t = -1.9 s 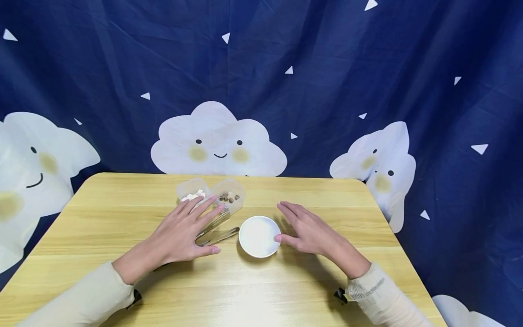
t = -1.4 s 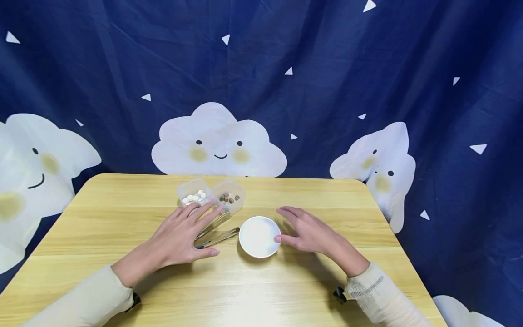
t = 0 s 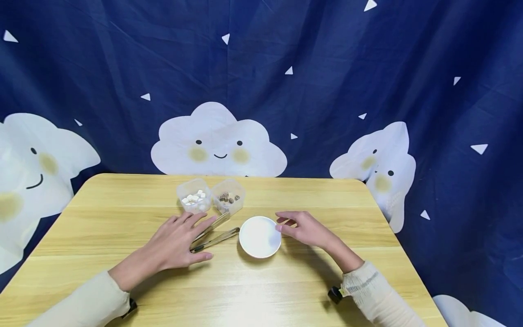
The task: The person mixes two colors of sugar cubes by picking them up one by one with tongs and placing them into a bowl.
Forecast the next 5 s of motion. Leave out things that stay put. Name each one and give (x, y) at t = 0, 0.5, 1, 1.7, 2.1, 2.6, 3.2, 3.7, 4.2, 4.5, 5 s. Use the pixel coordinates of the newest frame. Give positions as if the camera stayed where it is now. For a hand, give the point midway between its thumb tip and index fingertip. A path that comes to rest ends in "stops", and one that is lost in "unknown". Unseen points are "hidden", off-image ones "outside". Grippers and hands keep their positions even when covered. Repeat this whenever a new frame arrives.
metal tongs: (195, 244) (195, 244) (195, 244) (195, 244) (195, 244) (195, 244) (194, 244) (193, 244) (192, 244) (189, 241) (184, 232)
left hand: (212, 237) (210, 237) (208, 238) (205, 240) (202, 240) (200, 241) (201, 241) (200, 241) (198, 240) (196, 237) (191, 230)

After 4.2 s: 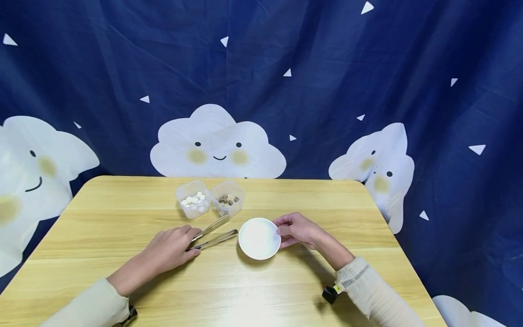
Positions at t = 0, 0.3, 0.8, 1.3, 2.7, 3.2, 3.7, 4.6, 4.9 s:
metal tongs: (191, 245) (188, 243) (183, 234) (181, 215) (193, 188) (198, 184) (202, 183) stops
left hand: (197, 242) (195, 239) (190, 231) (188, 215) (198, 189) (202, 183) (205, 183) (208, 187) (209, 186)

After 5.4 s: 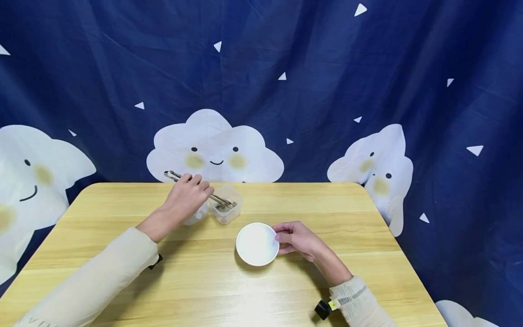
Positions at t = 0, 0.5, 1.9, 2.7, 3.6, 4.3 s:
metal tongs: (200, 189) (195, 189) (194, 196) (202, 208) (212, 220) (214, 225)
brown sugar cube: (234, 205) (234, 204) (235, 207) (243, 219) (252, 232) (253, 238)
left hand: (203, 190) (198, 188) (193, 196) (208, 210) (217, 223) (219, 227)

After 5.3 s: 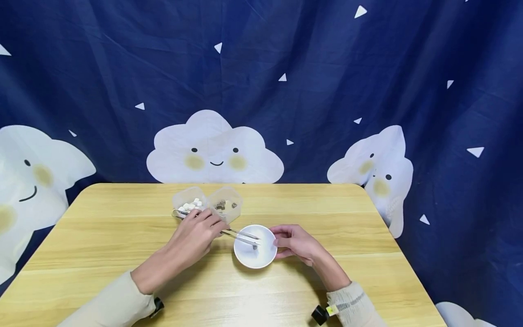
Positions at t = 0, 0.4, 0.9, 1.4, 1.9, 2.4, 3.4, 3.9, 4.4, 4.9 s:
metal tongs: (216, 227) (213, 217) (203, 204) (198, 194) (195, 190) (198, 189) (203, 188) (205, 189) (203, 190) (199, 190)
left hand: (220, 230) (215, 219) (208, 204) (198, 195) (198, 190) (203, 189) stops

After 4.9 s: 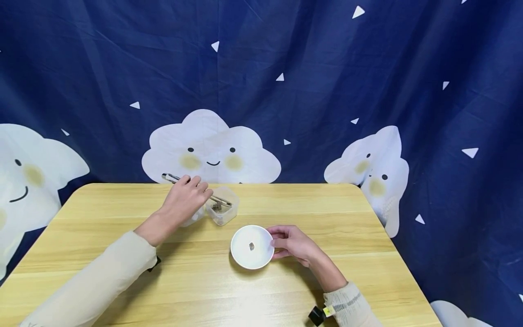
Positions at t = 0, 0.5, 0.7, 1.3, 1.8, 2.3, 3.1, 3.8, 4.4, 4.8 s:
metal tongs: (196, 190) (192, 189) (190, 190) (187, 192) (189, 198) (191, 202) (201, 219) (208, 231) (209, 232) (205, 224)
brown sugar cube: (228, 204) (226, 202) (226, 202) (228, 202) (231, 207) (235, 211) (244, 229) (249, 244) (250, 248) (252, 254)
left hand: (201, 191) (197, 191) (194, 190) (192, 191) (193, 197) (194, 201) (202, 219) (209, 231) (211, 233) (205, 225)

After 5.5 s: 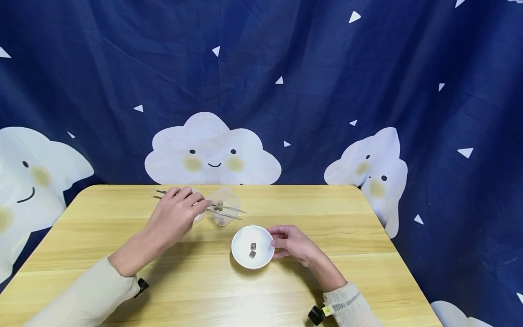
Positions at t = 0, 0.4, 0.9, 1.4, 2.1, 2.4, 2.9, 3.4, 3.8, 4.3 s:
metal tongs: (198, 203) (192, 194) (189, 191) (193, 191) (198, 192) (198, 193) (198, 194) (197, 194) (194, 193) (189, 192)
left hand: (201, 203) (194, 195) (195, 190) (197, 193) (201, 197) (202, 197) (202, 197) (201, 197) (198, 196) (194, 192)

